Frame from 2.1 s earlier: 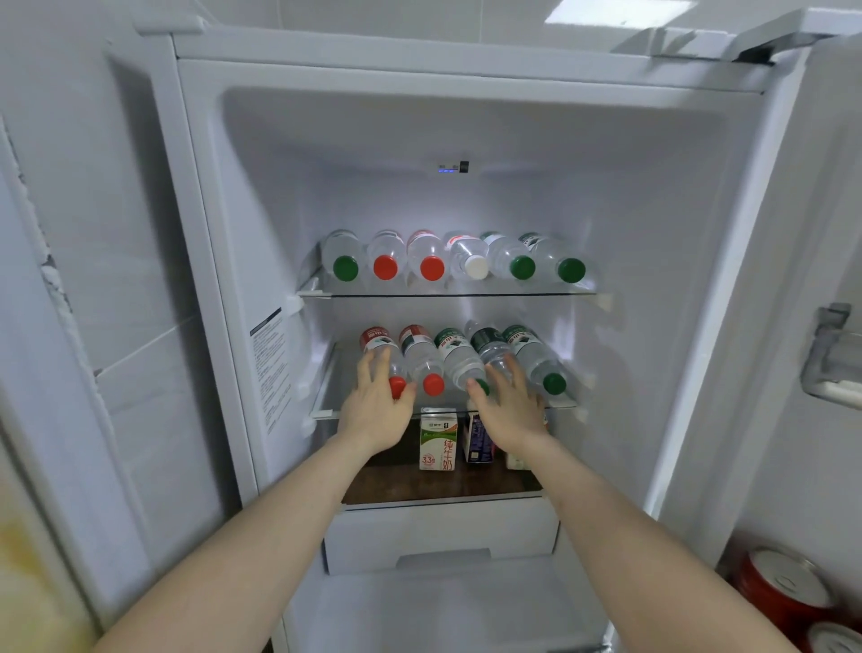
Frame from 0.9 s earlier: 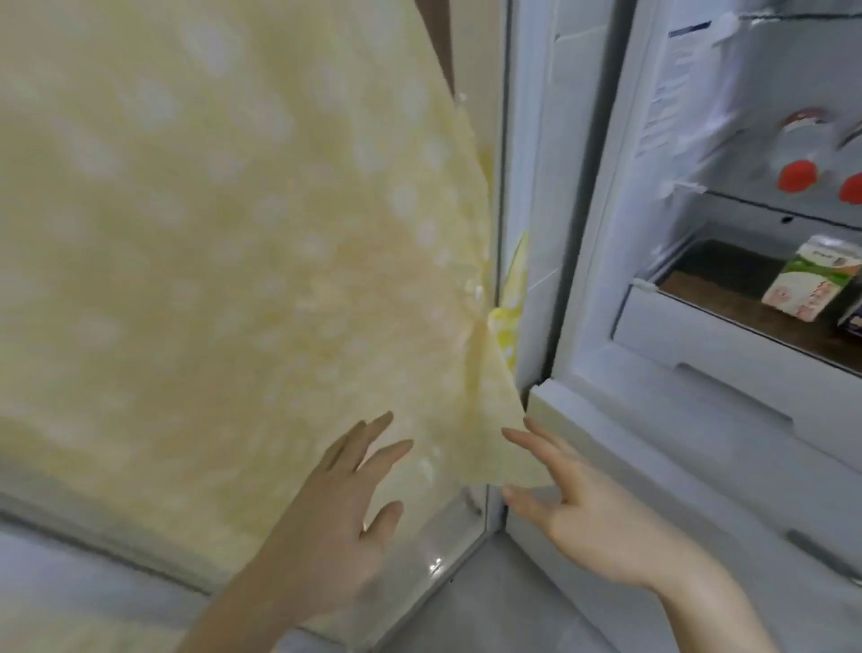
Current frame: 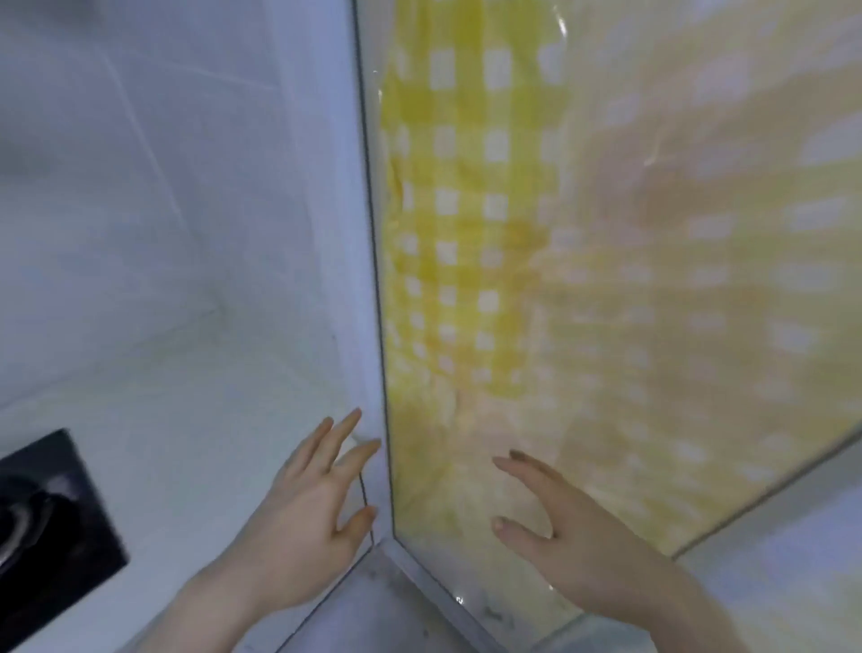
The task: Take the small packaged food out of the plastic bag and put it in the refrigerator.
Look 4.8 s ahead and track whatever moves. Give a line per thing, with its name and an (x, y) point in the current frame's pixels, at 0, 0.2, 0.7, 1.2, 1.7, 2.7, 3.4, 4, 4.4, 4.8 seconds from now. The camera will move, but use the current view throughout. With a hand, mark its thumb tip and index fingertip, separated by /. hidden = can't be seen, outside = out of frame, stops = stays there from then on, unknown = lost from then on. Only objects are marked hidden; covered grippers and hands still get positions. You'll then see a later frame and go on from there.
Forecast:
left hand: (375, 494)/(378, 424) (281, 533)/(266, 455) outside outside outside outside outside outside outside outside
right hand: (493, 511)/(491, 448) (410, 501)/(405, 432) (36, 623)/(26, 535) outside outside outside outside outside outside outside

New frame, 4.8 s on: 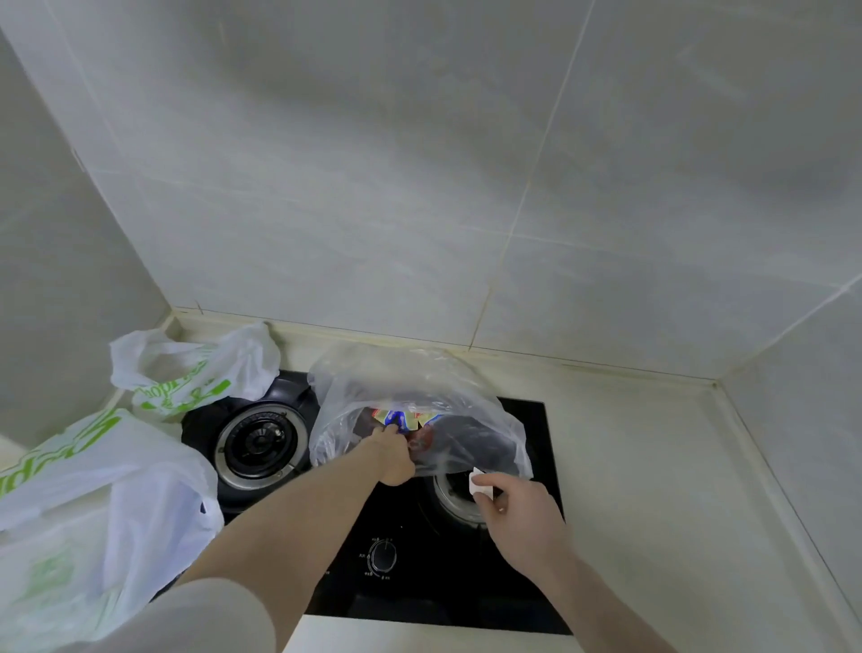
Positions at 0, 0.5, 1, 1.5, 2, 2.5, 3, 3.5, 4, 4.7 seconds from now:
clear plastic bag: (415, 411) (416, 413) (412, 416) (410, 423) (410, 427) (407, 421) (404, 420) (403, 431) (409, 442) (409, 442)
small blue and gold butter packet: hidden hidden hidden hidden hidden hidden (405, 428) (398, 499) (378, 516) outside
small blue and gold butter packet: (481, 485) (476, 482) (480, 484) (474, 482) (437, 467) (419, 422) (412, 449) (401, 487) (384, 546) outside
small blue and gold butter packet: (389, 419) (395, 421) (409, 426) (413, 449) (355, 492) (327, 469) (316, 461) (317, 500) (272, 547) outside
left hand: (403, 459)/(388, 441) (406, 459)/(412, 423) (393, 459)/(411, 426) (395, 468)/(402, 448) (348, 505)/(342, 509) (318, 475)/(324, 464) (307, 464)/(313, 452) (300, 516)/(311, 503) (261, 568)/(275, 547) outside
right hand: (478, 493)/(469, 480) (474, 489)/(465, 475) (479, 489)/(469, 475) (474, 493)/(465, 480) (442, 479)/(427, 454) (425, 423)/(413, 417) (408, 432)/(399, 434) (382, 518)/(371, 503) (372, 530)/(357, 490) outside

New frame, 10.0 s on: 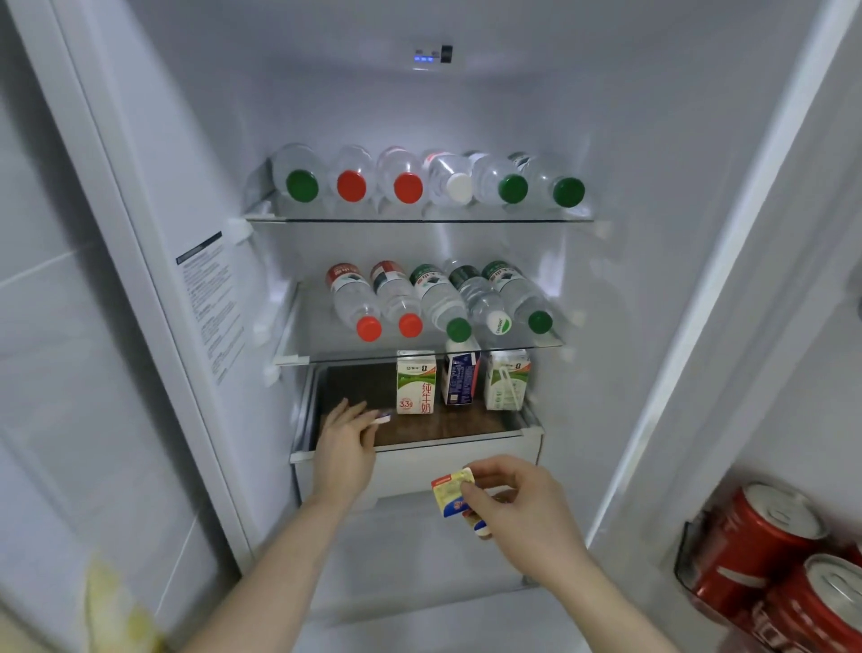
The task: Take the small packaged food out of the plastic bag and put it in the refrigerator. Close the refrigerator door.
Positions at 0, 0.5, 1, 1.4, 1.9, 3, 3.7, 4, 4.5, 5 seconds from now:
white refrigerator door: (788, 390) (788, 390) (788, 390) (788, 390) (788, 390) (788, 390) (788, 390) (788, 390) (788, 390) outside
small blue and gold butter packet: (454, 491) (446, 484) (392, 437) (341, 419) stops
small blue and gold butter packet: (480, 524) (470, 509) (435, 464) (405, 430) (389, 427) stops
left hand: (371, 432)/(375, 416) (371, 429)/(376, 412) (389, 434)/(387, 431) (333, 434)/(335, 418) (344, 450)/(350, 434) (395, 538)/(425, 486) outside outside unknown
right hand: (465, 484)/(463, 475) (457, 476)/(457, 468) (428, 443)/(428, 435) (403, 432)/(397, 414) (378, 431)/(383, 413) (511, 590)/(507, 531) outside outside outside unknown

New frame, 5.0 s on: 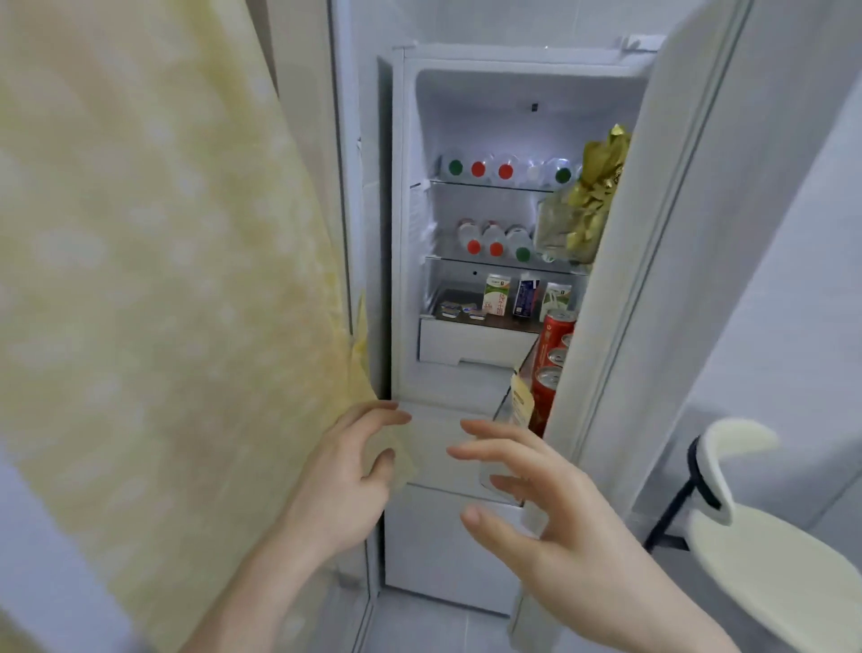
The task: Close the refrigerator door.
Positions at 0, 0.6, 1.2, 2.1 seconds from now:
white refrigerator door: (660, 296) (518, 244) (514, 241) (515, 250)
left hand: (385, 452)/(410, 418) (414, 382)/(393, 346) (405, 332)/(377, 293) (433, 317)/(431, 272)
right hand: (464, 505)/(448, 459) (559, 380)/(558, 341) (538, 337)/(556, 280) (519, 342)/(540, 288)

